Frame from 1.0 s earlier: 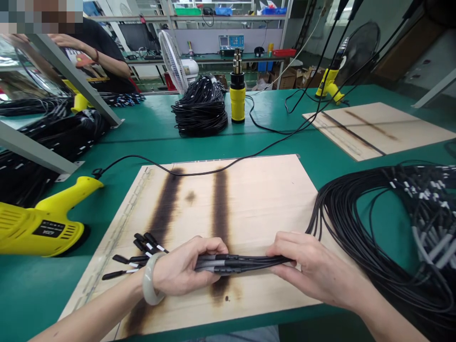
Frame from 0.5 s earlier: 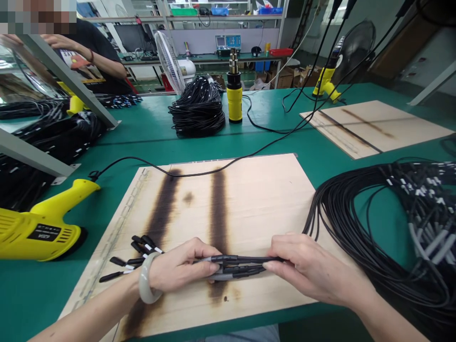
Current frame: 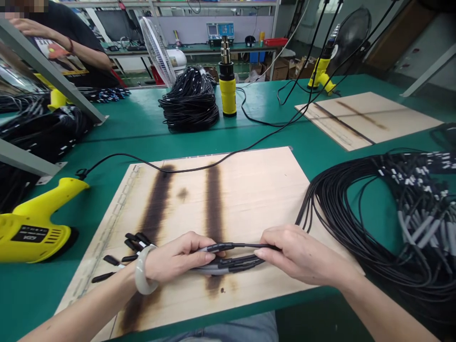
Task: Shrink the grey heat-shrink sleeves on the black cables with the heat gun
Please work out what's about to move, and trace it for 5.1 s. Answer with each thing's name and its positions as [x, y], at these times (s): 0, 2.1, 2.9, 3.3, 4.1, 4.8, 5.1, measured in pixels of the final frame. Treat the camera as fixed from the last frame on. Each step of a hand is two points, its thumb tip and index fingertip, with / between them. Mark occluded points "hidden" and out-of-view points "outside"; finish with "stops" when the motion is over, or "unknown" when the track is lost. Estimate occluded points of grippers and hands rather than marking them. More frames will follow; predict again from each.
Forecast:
small bunch of black cables with grey sleeves: [228, 258] hidden hidden [217, 216] stops
bunch of black cables with grey sleeves: [417, 231] [417, 231] [420, 212] [425, 219] [409, 226] [413, 226] [417, 225]
left hand: [216, 258]/[225, 263] [376, 233]/[360, 209] outside outside outside outside unknown
right hand: [259, 251]/[273, 260] [380, 286]/[362, 266] outside outside/[442, 217] outside/[443, 150] outside/[430, 182] outside/[450, 175]

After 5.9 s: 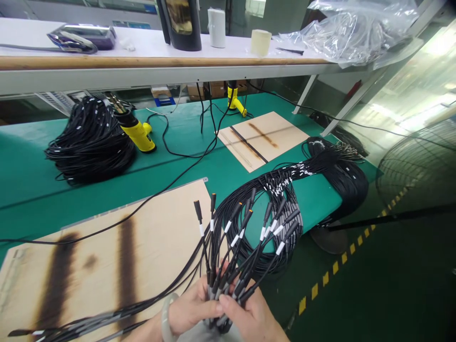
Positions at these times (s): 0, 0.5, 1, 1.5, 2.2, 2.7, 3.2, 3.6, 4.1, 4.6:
bunch of black cables with grey sleeves: [227, 283] [228, 288] [229, 288] [229, 284] [235, 289] [243, 287] [244, 289] [237, 286] [157, 263] [153, 262]
bunch of black cables with grey sleeves: [287, 233] [287, 233] [287, 233] [287, 233] [287, 233] [287, 233] [287, 233] [287, 233] [287, 233] [283, 224]
left hand: [227, 309]/[240, 287] [227, 314]/[240, 294] [224, 312]/[237, 291] [222, 311]/[237, 287] [228, 318]/[243, 294] [240, 316]/[252, 292] [244, 319]/[251, 310] [238, 333]/[242, 312] [171, 255]/[173, 252] unknown
right hand: [222, 300]/[220, 277] [225, 311]/[219, 289] [226, 306]/[214, 289] [225, 312]/[223, 280] [232, 313]/[227, 290] [236, 305]/[234, 289] [239, 308]/[240, 286] [229, 292]/[227, 284] [268, 248]/[281, 238] [285, 242]/[282, 239]

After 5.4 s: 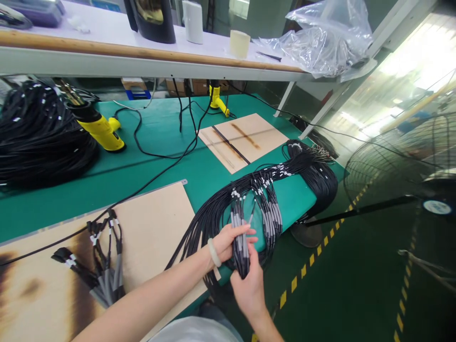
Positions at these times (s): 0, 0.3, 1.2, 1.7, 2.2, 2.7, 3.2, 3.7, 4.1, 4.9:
bunch of black cables with grey sleeves: [241, 249] [213, 260] [219, 288] [217, 296] [221, 297] [220, 299] [225, 297] [235, 299] [233, 302] [226, 302]
left hand: [250, 226]/[247, 227] [234, 262]/[234, 248] [223, 329]/[223, 316] [216, 339]/[220, 319] [220, 338]/[218, 339] outside/[222, 333] [221, 338]/[227, 322] [217, 341]/[224, 316] outside/[228, 329] outside/[235, 335]
right hand: [238, 270]/[246, 243] [219, 307]/[227, 278] [225, 276]/[211, 271] [224, 285]/[202, 281] [223, 297]/[207, 279] [225, 299]/[204, 282] [255, 268]/[236, 267] [283, 249]/[258, 256] [280, 250]/[258, 247] [261, 251]/[252, 243]

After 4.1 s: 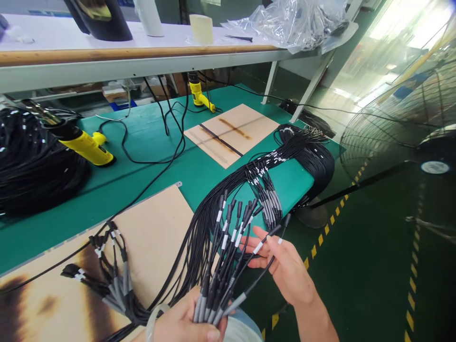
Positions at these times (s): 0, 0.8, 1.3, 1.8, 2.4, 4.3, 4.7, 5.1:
bunch of black cables with grey sleeves: [215, 293] [213, 293] [213, 297] [209, 299] [214, 302] [105, 290] stops
left hand: [218, 338]/[229, 316] outside/[236, 320] outside/[233, 324] outside/[230, 328] outside/[234, 333] [106, 277]/[87, 282] [196, 236]/[193, 232] [256, 206]/[252, 203]
right hand: [268, 236]/[249, 236] [248, 240]/[241, 233] [240, 251]/[245, 229] [239, 254]/[241, 234] [239, 253]/[244, 236] unknown

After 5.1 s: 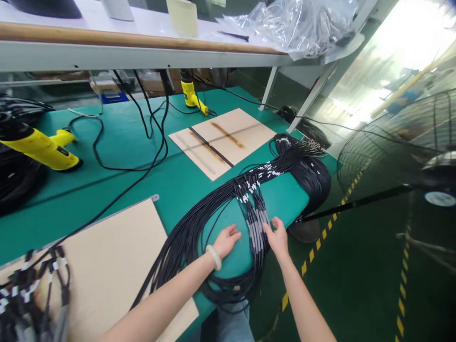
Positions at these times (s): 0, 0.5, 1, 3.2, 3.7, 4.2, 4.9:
bunch of black cables with grey sleeves: [258, 231] [259, 242] [218, 290] hidden hidden hidden hidden
clear plastic strip: hidden hidden hidden hidden hidden [204, 89] [235, 227]
left hand: [245, 235]/[241, 228] [260, 217]/[257, 225] [223, 276]/[220, 271] unknown
right hand: [264, 226]/[271, 220] [257, 235]/[248, 230] [227, 314]/[216, 286] [149, 32]/[171, 17] [159, 20]/[171, 19] [212, 101]/[218, 108] [245, 230]/[244, 235]

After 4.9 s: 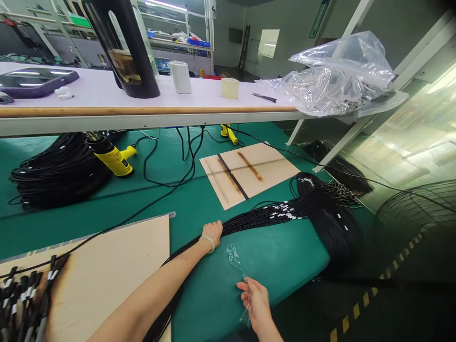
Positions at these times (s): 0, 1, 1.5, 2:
clear plastic strip: [238, 268] [221, 240] hidden hidden
left hand: [222, 235]/[219, 229] [224, 229]/[223, 224] [194, 273]/[198, 270] unknown
right hand: [247, 276]/[246, 281] [224, 235]/[219, 239] unknown

